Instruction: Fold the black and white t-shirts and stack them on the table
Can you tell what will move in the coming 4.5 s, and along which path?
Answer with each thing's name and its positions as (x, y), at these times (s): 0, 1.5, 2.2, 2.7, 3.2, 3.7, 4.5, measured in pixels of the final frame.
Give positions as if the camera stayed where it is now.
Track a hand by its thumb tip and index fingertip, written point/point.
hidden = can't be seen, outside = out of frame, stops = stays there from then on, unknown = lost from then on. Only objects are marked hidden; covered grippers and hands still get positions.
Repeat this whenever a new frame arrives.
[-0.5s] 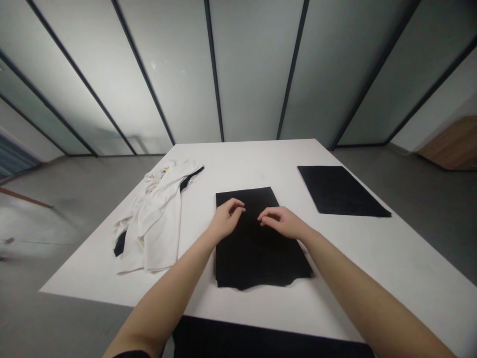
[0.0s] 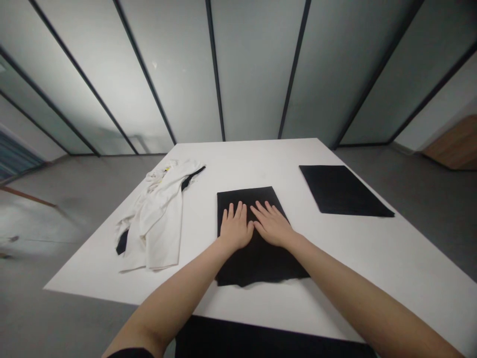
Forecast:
folded black t-shirt: (257, 243) (254, 236) (256, 236) (256, 235) (256, 232) stops
left hand: (250, 221)/(244, 205) (224, 197)/(216, 192) (224, 189)/(218, 198) (224, 186)/(223, 195) (225, 188)/(223, 190) (225, 188)/(224, 189) (248, 201)/(243, 192)
right hand: (254, 222)/(251, 208) (262, 192)/(262, 189) (267, 190)/(270, 191) (269, 188)/(265, 191) (267, 191)/(266, 189) (270, 191)/(276, 183) (253, 200)/(255, 191)

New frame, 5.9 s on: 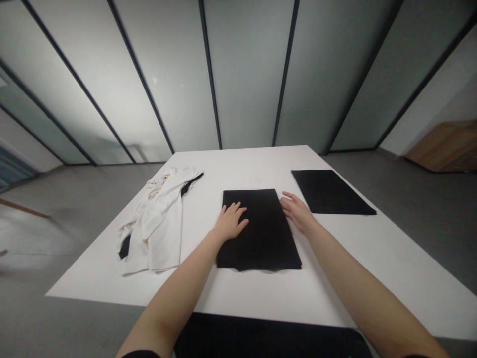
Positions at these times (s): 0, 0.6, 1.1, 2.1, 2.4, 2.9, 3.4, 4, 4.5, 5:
folded black t-shirt: (256, 229) (255, 228) (257, 228) (258, 262) (260, 262) (247, 234) (242, 225) (242, 220) (284, 160) (329, 187)
right hand: (280, 199)/(280, 194) (272, 216)/(275, 216) (271, 214)/(268, 209) (269, 234)/(254, 211) (269, 239)/(251, 215) (276, 221)/(273, 219) (266, 214)/(265, 213) (259, 205)/(250, 213) (301, 147)/(291, 146) (339, 192)/(329, 186)

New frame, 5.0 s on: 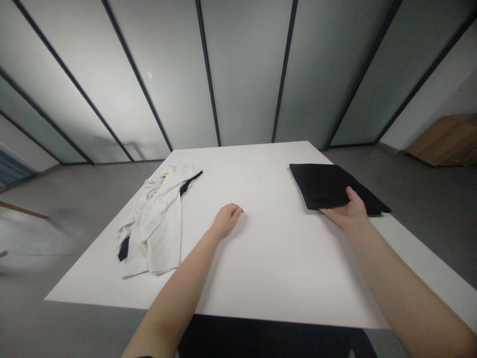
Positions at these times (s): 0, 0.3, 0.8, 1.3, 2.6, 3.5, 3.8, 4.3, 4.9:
white t-shirt: (157, 224) (157, 224) (157, 224) (157, 224) (224, 211) (268, 239) (259, 247) (260, 246) (258, 218)
left hand: (240, 209)/(243, 215) (241, 211)/(242, 216) (235, 209)/(237, 212) (198, 197)/(200, 196) (233, 203)/(235, 206) (265, 233)/(264, 222) (264, 233)/(265, 222) (254, 220)/(264, 215) (212, 195)/(220, 192)
right hand: (343, 190)/(333, 184) (294, 203)/(287, 201) (300, 206)/(299, 203) (291, 209)/(288, 208) (283, 211)/(278, 212) (291, 198)/(283, 195) (272, 224)/(260, 229) (265, 220)/(266, 209) (300, 195)/(306, 198)

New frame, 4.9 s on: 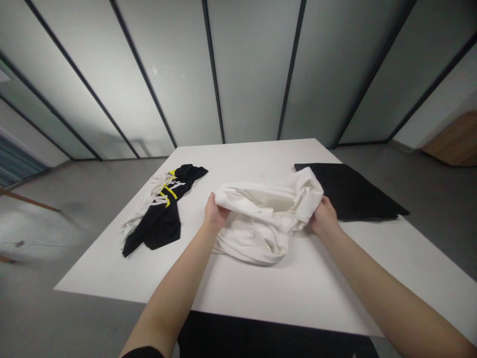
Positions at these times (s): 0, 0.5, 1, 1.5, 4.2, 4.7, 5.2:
white t-shirt: (261, 218) (255, 223) (255, 216) (252, 223) (267, 207) (255, 208) (256, 217)
left hand: (214, 193)/(223, 189) (223, 194)/(224, 191) (216, 200)/(213, 192) (217, 201)/(206, 198) (239, 207)/(238, 197) (208, 196)/(208, 195) (187, 180)/(203, 180)
right hand: (306, 194)/(313, 197) (296, 204)/(294, 202) (315, 194)/(319, 192) (290, 221)/(304, 213) (305, 198)/(308, 198) (313, 197)/(308, 194) (318, 177)/(312, 176)

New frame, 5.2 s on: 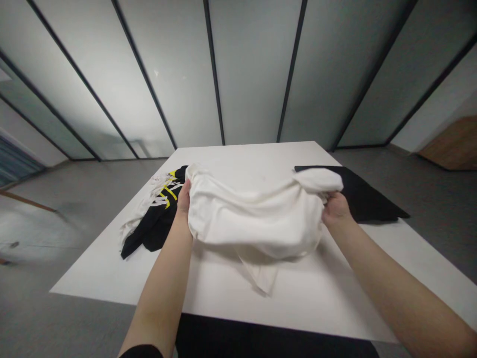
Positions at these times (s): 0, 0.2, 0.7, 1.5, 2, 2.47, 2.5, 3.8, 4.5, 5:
white t-shirt: (257, 219) (247, 190) (243, 177) (255, 206) (251, 214) (256, 156) (256, 158) (250, 246) (249, 262) (251, 259)
left hand: (188, 180)/(204, 181) (211, 183)/(207, 179) (243, 213)/(246, 215) (232, 211)/(236, 213) (234, 235)/(237, 230) unknown
right hand: (318, 179)/(313, 178) (296, 188)/(298, 181) (253, 218)/(249, 202) (272, 236)/(269, 234) (289, 244)/(285, 239) (302, 137)/(295, 136) (302, 140)/(295, 140) (250, 204)/(250, 197) (266, 201)/(264, 195) (286, 193)/(290, 190)

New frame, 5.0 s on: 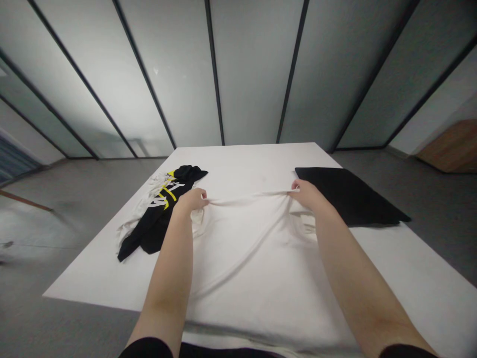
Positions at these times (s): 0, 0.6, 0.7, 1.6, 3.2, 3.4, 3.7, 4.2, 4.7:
white t-shirt: (252, 264) (254, 266) (254, 266) (255, 271) (256, 262) (256, 257) (258, 252) (257, 262) (255, 263)
left hand: (206, 203)/(205, 200) (211, 189)/(214, 184) (218, 198)/(222, 191) (222, 218)/(222, 211) (221, 185)/(222, 188) unknown
right hand: (288, 196)/(292, 193) (276, 207)/(280, 205) (274, 199)/(282, 204) (285, 211)/(280, 210) (286, 193)/(285, 194) (291, 181)/(290, 180) (304, 170)/(303, 166) (291, 194)/(291, 193) (289, 183)/(289, 182)

